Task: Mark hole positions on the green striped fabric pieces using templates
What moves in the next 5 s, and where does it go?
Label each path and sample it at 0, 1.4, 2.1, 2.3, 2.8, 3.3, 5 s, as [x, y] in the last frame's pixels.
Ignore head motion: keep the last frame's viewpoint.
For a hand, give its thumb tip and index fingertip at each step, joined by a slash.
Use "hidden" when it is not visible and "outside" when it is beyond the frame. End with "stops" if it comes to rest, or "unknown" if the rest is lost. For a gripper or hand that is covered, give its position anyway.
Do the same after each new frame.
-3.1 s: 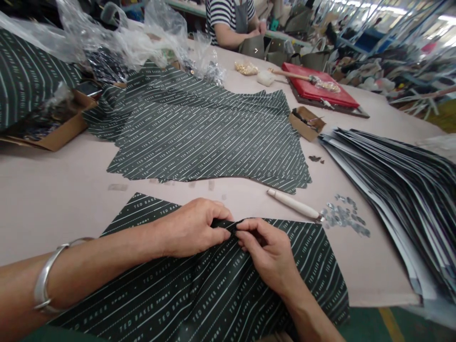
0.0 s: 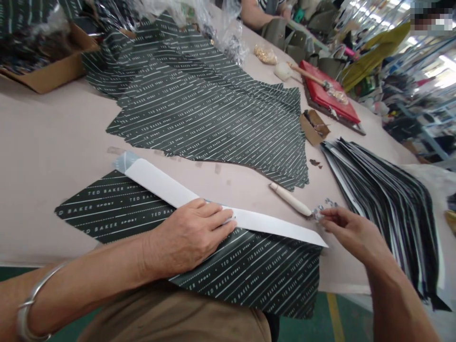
green striped fabric piece: [214, 261] [216, 255] [215, 252] [221, 253] [215, 255] hidden hidden
white-handled tool: [291, 200] [296, 195] [270, 220] [267, 219] [264, 236] [219, 200] [292, 195]
small silver washer: [318, 217] [233, 217] hidden hidden hidden hidden hidden
right hand: [320, 219]/[321, 215] [291, 191]/[293, 187] [306, 192]/[298, 223] [305, 191]/[297, 222] [239, 219]/[254, 246] [191, 178]/[223, 207] outside

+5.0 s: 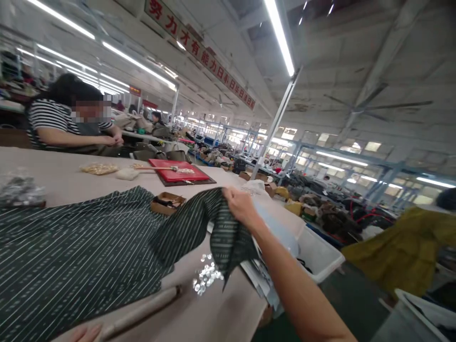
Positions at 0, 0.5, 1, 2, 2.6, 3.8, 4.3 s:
green striped fabric piece: [207, 226] [250, 208] [249, 234] stops
green striped fabric piece: [71, 266] [71, 266] [71, 266] [71, 266] [71, 266] [6, 338] [10, 319]
dark metal snap fastener: hidden hidden hidden [151, 313] outside outside hidden
right hand: [224, 190]/[220, 194] [250, 199]/[252, 196] [195, 228]/[199, 227] [147, 319]/[150, 322] outside outside outside

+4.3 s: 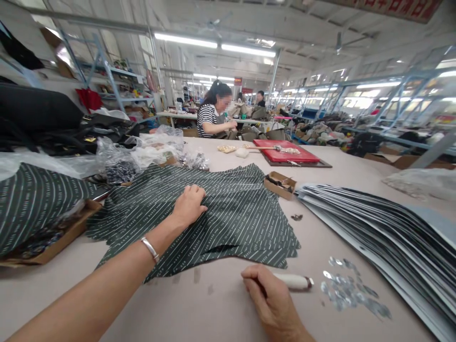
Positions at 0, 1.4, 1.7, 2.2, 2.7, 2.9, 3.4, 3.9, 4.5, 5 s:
green striped fabric piece: [199, 223] [173, 244] outside outside outside outside outside outside outside outside
left hand: [204, 205]/[202, 199] [176, 211]/[179, 205] [132, 282]/[146, 265] outside outside outside outside outside outside outside
right hand: [249, 281]/[243, 284] [252, 282]/[243, 280] [288, 257]/[287, 252] outside outside outside outside outside outside outside

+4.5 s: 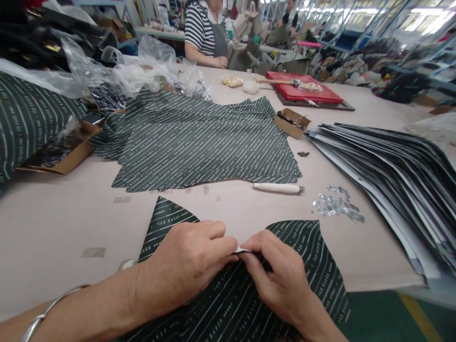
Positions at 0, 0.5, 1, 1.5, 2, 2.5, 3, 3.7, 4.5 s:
green striped fabric piece: [232, 290] [237, 273] [231, 269] [245, 252] [245, 254] [225, 263] [223, 265] [226, 266] [229, 265]
white-handled tool: [278, 188] [278, 188] [278, 188] [278, 188] [278, 188] [278, 188] [278, 188] [276, 189] [279, 232]
small silver washer: hidden hidden hidden hidden [316, 203] [290, 214] [238, 225] [240, 227] hidden
left hand: [233, 250]/[225, 259] [224, 233]/[228, 237] [219, 234]/[235, 224] [223, 241]/[246, 235] [217, 237]/[247, 233] [231, 243]/[244, 237] stops
right hand: [246, 252]/[240, 256] [255, 240]/[248, 239] [254, 244]/[249, 239] [335, 214]/[328, 210] [327, 212]/[315, 207] [288, 214]/[290, 210] [242, 226]/[239, 225] [261, 190]/[259, 187] [317, 197]/[313, 230]

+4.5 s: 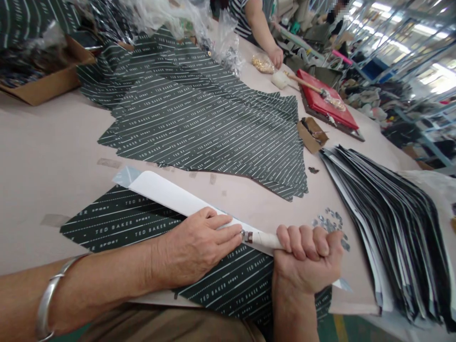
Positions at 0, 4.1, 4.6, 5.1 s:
green striped fabric piece: [224, 271] outside stops
green striped fabric piece: [207, 128] [207, 128] [206, 142] [212, 142]
white-handled tool: [278, 244] [291, 213] stops
right hand: [339, 227]/[322, 257] [316, 169]/[318, 169] [306, 167]/[307, 169] [314, 173]/[310, 177]

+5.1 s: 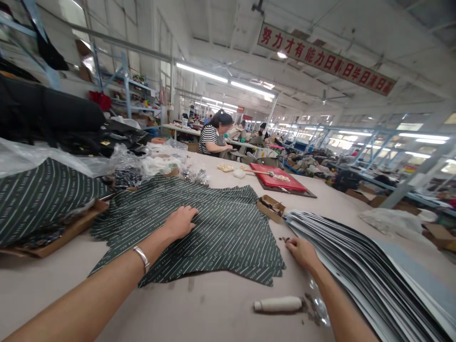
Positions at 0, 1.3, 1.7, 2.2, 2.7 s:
green striped fabric piece: [196, 237] hidden [195, 332] outside outside
dark metal snap fastener: [287, 240] [308, 287] [356, 302] outside outside
right hand: [288, 243]/[287, 248] [311, 288]/[306, 292] [353, 304]/[356, 301] outside outside

